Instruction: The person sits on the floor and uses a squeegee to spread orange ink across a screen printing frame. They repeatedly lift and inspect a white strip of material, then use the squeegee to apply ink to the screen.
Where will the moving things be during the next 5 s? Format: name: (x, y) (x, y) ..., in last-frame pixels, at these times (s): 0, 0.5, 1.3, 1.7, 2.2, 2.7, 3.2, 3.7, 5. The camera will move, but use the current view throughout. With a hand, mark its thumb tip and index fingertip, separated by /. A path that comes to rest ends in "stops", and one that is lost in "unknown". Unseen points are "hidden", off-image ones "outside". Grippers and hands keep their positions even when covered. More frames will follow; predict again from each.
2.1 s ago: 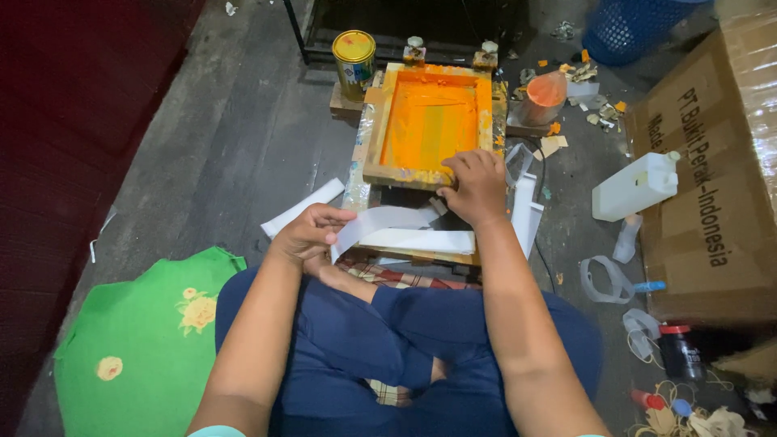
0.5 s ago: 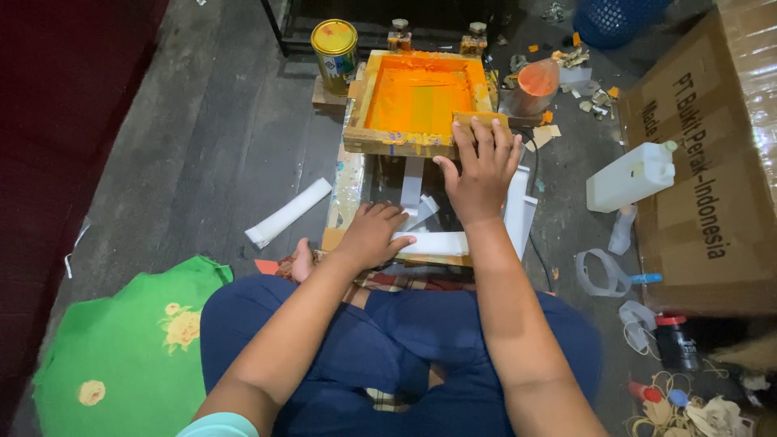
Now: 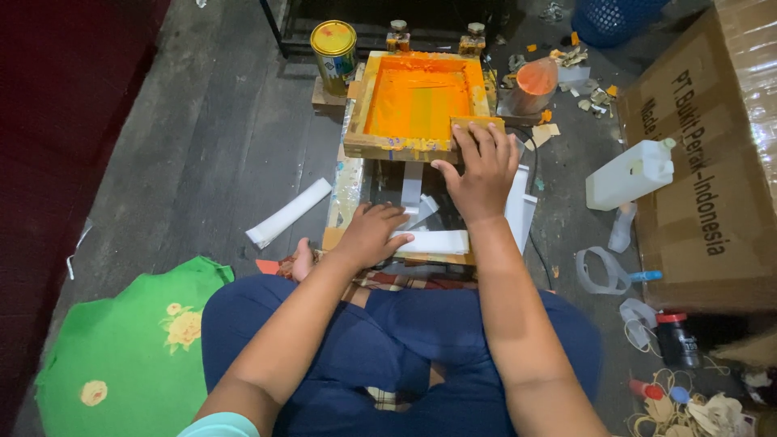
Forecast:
wooden screen printing frame with orange ink: (420, 103) (421, 107) (419, 115) (416, 118) (411, 120) stops
small wooden squeegee: (477, 129) (476, 134) (464, 155) (457, 167) (445, 177) (432, 155) (415, 143) (415, 171) (420, 145)
thin white strip of material: (412, 189) (413, 191) (406, 204) stops
left hand: (410, 237)/(408, 219) (407, 233)/(407, 215) (354, 204)/(348, 178) (356, 201)/(349, 182) (359, 203)/(352, 181) (368, 189)/(356, 167) (371, 192)/(357, 163) (369, 208)/(355, 177) (377, 201)/(360, 169)
right hand: (437, 164)/(454, 129) (436, 168)/(456, 135) (437, 186)/(454, 144) (433, 193)/(450, 152) (431, 197)/(440, 165) (437, 168)/(426, 157) (419, 161)/(409, 134) (419, 190)/(412, 164) (426, 158)/(421, 139)

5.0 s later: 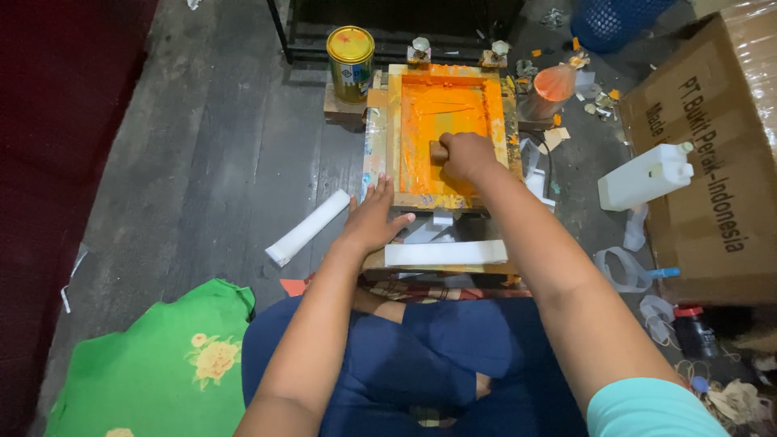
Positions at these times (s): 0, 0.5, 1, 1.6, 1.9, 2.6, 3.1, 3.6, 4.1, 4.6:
small wooden squeegee: (444, 152) (445, 180) (447, 158) (443, 150) (446, 170) (442, 143) (439, 162) (444, 190) (443, 187) (443, 176)
right hand: (452, 165)/(445, 146) (457, 195)/(443, 173) (460, 160)/(447, 160) (455, 163)/(444, 141) (460, 184)/(447, 163) (459, 149)/(446, 145) (450, 180)/(442, 155) (460, 199)/(443, 183) (454, 201)/(443, 183) (460, 179)/(445, 177)

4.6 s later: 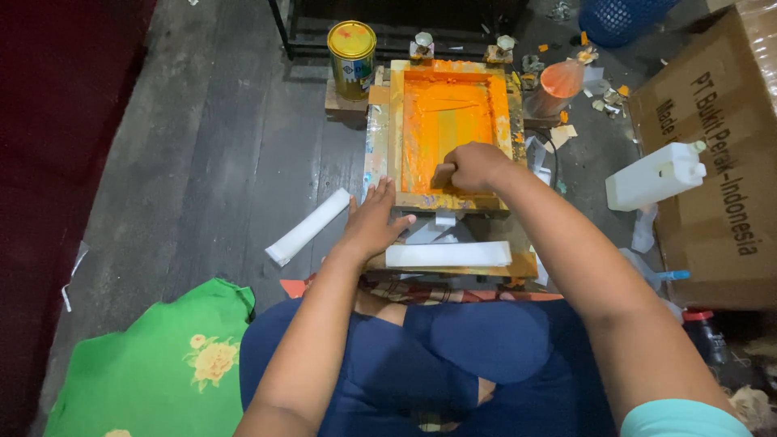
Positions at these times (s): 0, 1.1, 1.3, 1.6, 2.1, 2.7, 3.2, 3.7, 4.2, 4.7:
small wooden squeegee: (447, 175) (449, 184) (448, 170) (447, 144) (449, 171) (454, 168) (447, 155) (453, 196) (447, 155) (443, 180)
left hand: (413, 215)/(390, 183) (412, 233)/(391, 194) (411, 228)/(389, 190) (411, 212)/(388, 180) (413, 215)/(392, 181) (414, 218)/(389, 183) (413, 213)/(389, 177) (411, 224)/(389, 189) (413, 215)/(390, 182) (409, 217)/(389, 183)
right hand: (464, 178)/(449, 176) (463, 193)/(452, 181) (461, 174)/(450, 170) (461, 147)/(449, 142) (455, 192)/(450, 161) (466, 182)/(458, 173) (458, 171)/(446, 146) (464, 207)/(452, 189) (460, 164)/(445, 148) (455, 196)/(443, 169)

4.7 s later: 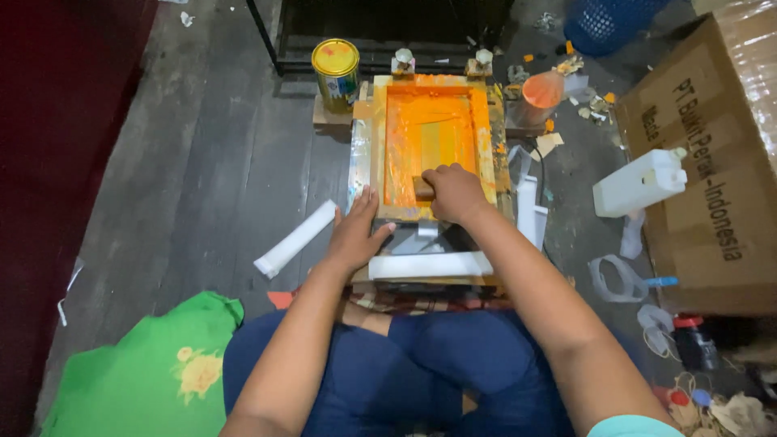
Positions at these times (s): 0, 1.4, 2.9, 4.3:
small wooden squeegee: (429, 187) (433, 195) (431, 195) (429, 170)
right hand: (441, 202)/(428, 176) (453, 200)/(448, 204) (449, 197)/(443, 201) (441, 178)/(431, 164)

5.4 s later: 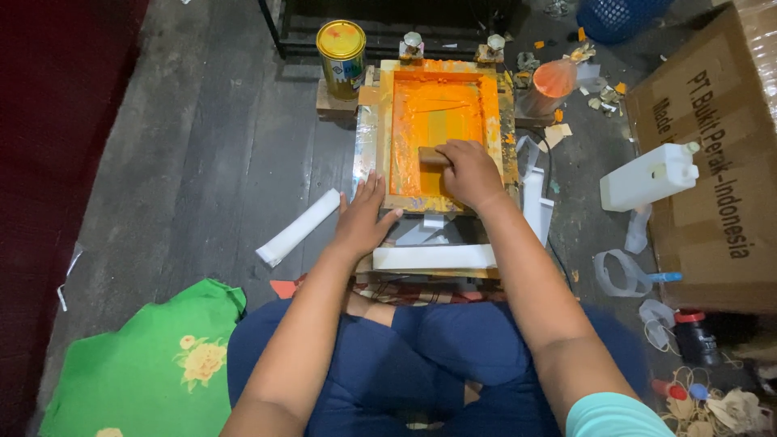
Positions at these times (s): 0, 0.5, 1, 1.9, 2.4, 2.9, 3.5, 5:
small wooden squeegee: (437, 157) (433, 181) (437, 171) (436, 186) (437, 155) (436, 179) (441, 159) (437, 170)
left hand: (400, 211)/(381, 179) (402, 222)/(382, 186) (403, 219)/(382, 185) (402, 233)/(381, 196) (400, 204)/(380, 173) (401, 214)/(382, 182) stops
right hand: (450, 168)/(440, 150) (450, 194)/(434, 169) (459, 179)/(451, 184) (453, 191)/(444, 188) (451, 165)/(439, 150) (447, 189)/(434, 169) (455, 170)/(443, 161) (449, 183)/(438, 161)

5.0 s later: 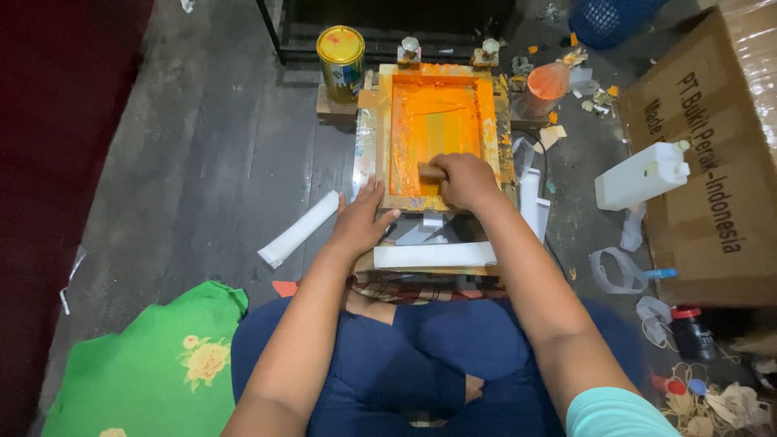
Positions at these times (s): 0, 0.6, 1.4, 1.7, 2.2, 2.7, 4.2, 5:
small wooden squeegee: (436, 171) (510, 205) (486, 189) (477, 190) (471, 188) (477, 181) (489, 161) (483, 168)
left hand: (399, 210)/(382, 182) (393, 220)/(375, 195) (391, 212)/(377, 191) (391, 213)/(377, 192) (392, 213)/(377, 192) (369, 217)/(367, 201) (447, 253)/(433, 233) (403, 245)/(419, 225)
right hand: (448, 183)/(436, 163) (520, 221)/(504, 192) (487, 208)/(480, 175) (475, 213)/(468, 177) (465, 211)/(452, 177) (462, 206)/(452, 180) (464, 192)/(462, 172) (463, 197)/(466, 173)

